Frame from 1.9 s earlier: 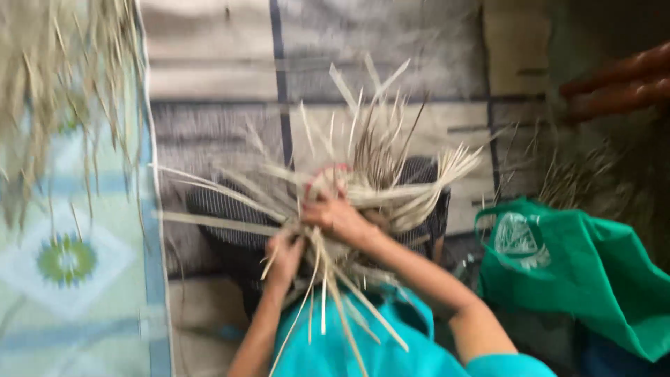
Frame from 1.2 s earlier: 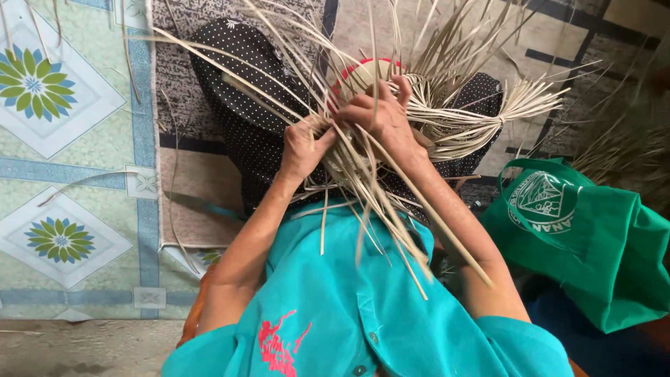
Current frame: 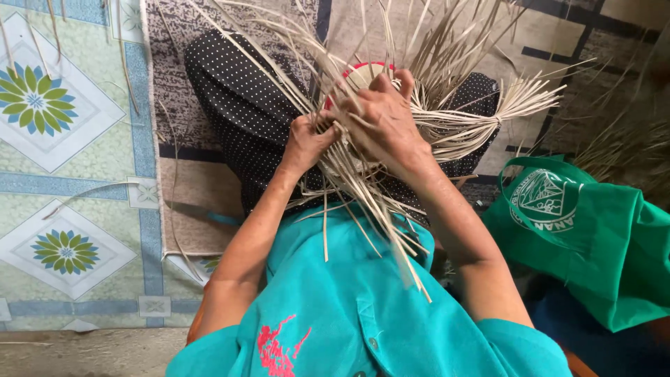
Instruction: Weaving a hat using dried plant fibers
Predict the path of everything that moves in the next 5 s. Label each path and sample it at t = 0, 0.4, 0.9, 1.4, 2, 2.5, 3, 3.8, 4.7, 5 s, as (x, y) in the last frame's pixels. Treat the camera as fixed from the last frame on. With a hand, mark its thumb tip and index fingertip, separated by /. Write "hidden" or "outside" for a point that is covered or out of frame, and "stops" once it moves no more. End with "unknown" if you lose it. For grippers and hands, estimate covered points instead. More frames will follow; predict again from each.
partly woven straw hat on a red-rimmed form: (372, 119) (372, 115) (372, 116) (373, 116) (380, 118) (381, 119) (382, 117) (395, 123) (399, 111) (395, 128)
left hand: (341, 127)/(340, 123) (341, 125)/(340, 117) (343, 125)/(343, 120) (347, 123)/(344, 121) (350, 121)/(344, 122) (349, 113)/(344, 119) (355, 112)/(340, 124) (366, 116)/(360, 112) (375, 110)/(357, 105) (348, 124)/(340, 126)
right hand: (335, 116)/(344, 106) (352, 126)/(340, 117) (348, 118)/(351, 112) (342, 95)/(344, 94) (337, 86)/(344, 94) (357, 91)/(365, 91) (358, 144)/(359, 137) (488, 205)/(485, 199) (495, 182)/(493, 180) (354, 160)/(340, 143)

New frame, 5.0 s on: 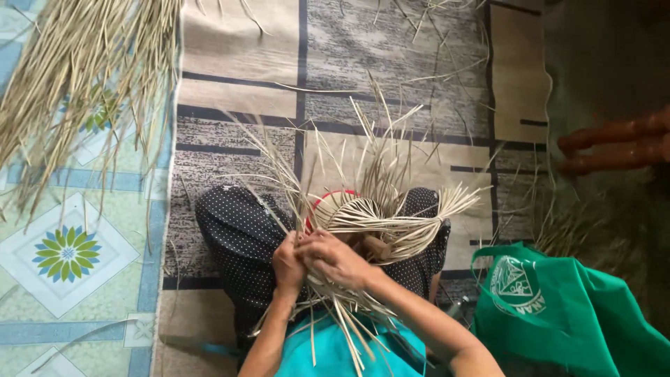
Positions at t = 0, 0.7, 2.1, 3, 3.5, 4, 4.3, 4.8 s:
partly woven straw hat on a red-rimmed form: (343, 232) (321, 235) (324, 233) (328, 234) (331, 231) (322, 232) (327, 232) (331, 229)
left hand: (311, 237)/(306, 240) (267, 245)/(264, 250) (259, 306)/(258, 310) (293, 260)/(293, 263) (293, 259)/(291, 258) stops
right hand: (314, 259)/(302, 249) (391, 273)/(390, 283) (327, 230)/(333, 229) (309, 247)/(315, 246) (424, 137)/(429, 151) (421, 120)/(404, 97) (313, 244)/(312, 240) (307, 257)/(299, 248)

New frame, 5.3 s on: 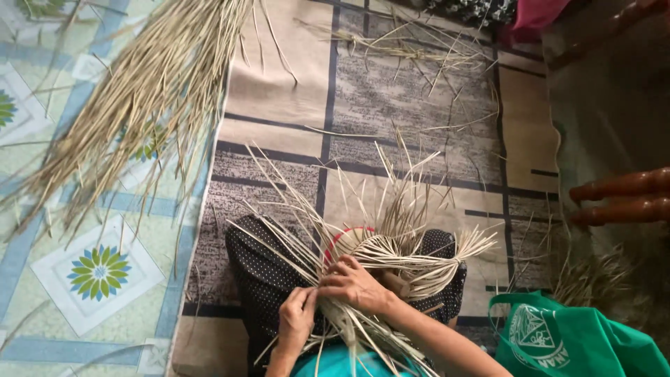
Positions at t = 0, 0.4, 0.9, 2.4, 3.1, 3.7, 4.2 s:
partly woven straw hat on a red-rimmed form: (358, 267) (360, 272) (356, 273) (343, 277) stops
right hand: (328, 295)/(316, 290) (317, 291)/(318, 288) (335, 298)/(322, 295) (317, 285)/(315, 284) (315, 278)/(313, 277) (329, 304)/(337, 302) (392, 347)/(393, 357)

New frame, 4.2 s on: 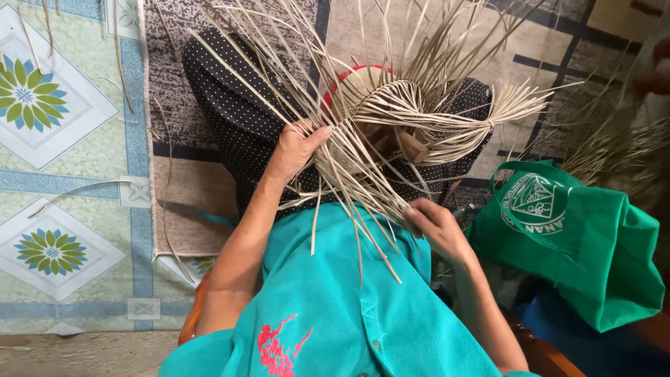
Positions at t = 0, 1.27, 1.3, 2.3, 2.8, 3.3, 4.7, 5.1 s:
partly woven straw hat on a red-rimmed form: (364, 121) (364, 133) (366, 133) (360, 117) (364, 117) (359, 121) (367, 109) (386, 96)
left hand: (332, 131)/(330, 133) (332, 134)/(325, 137) (333, 135)/(324, 138) (302, 162)/(295, 160) (333, 137)/(313, 152) (306, 184)/(304, 174) (320, 105)/(323, 117) (355, 92)/(354, 81)
right hand: (407, 211)/(404, 218) (422, 250)/(429, 252) (431, 249)/(436, 250) (333, 180)/(346, 125) (343, 180)/(357, 135) (346, 180)/(354, 134) (329, 175)/(346, 128) (336, 163)/(353, 119)

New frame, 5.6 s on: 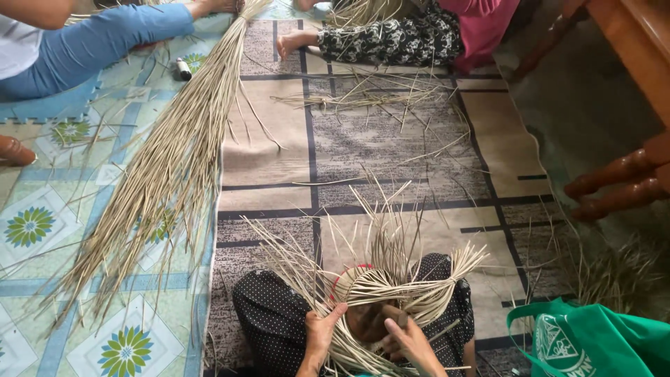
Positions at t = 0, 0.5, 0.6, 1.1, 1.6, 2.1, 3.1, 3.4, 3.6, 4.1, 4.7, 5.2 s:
partly woven straw hat on a red-rimmed form: (364, 308) (364, 308) (362, 310) (361, 311) (365, 310) (363, 310) (352, 307) stops
left hand: (345, 308)/(341, 306) (344, 313)/(340, 311) (343, 317)/(340, 315) (339, 315)/(337, 316) (342, 316)/(338, 309) (340, 315)/(338, 307) (328, 340)/(318, 340) (324, 348)/(323, 348) stops
right hand: (387, 321)/(387, 325) (384, 315)/(384, 305) (384, 315)/(384, 304) (383, 317)/(398, 304) (344, 309)/(346, 312) (339, 311)/(341, 311) (343, 298)/(344, 315) (364, 305)/(360, 295) (353, 332)/(349, 329) (345, 336)/(346, 333) (335, 334)/(326, 336) (320, 348)/(326, 344)

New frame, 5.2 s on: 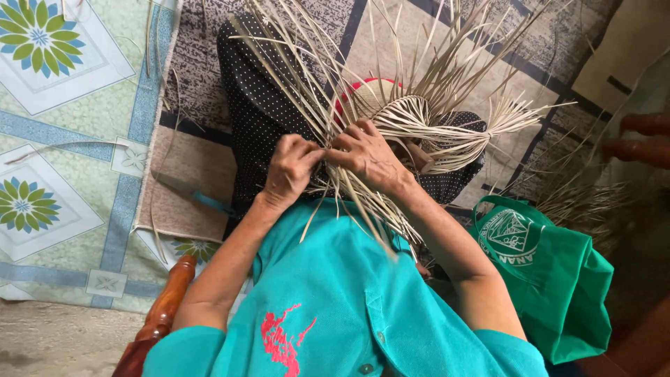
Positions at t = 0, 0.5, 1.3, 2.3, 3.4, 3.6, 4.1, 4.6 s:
partly woven straw hat on a red-rimmed form: (375, 131) (374, 129) (375, 128) (397, 123) (397, 120) (394, 126) (398, 121) (399, 136)
left hand: (321, 152)/(322, 153) (325, 154)/(331, 158) (332, 151)/(329, 157) (336, 152)/(335, 145) (347, 139)/(345, 134) (345, 142)/(343, 141) (339, 129)/(337, 128) (351, 139)/(346, 146)
right hand: (326, 159)/(333, 156) (333, 160)/(327, 159) (328, 149)/(331, 146) (349, 129)/(347, 128) (348, 132)/(353, 132) (345, 127)/(354, 130) (357, 152)/(351, 154) (350, 133)/(344, 131)

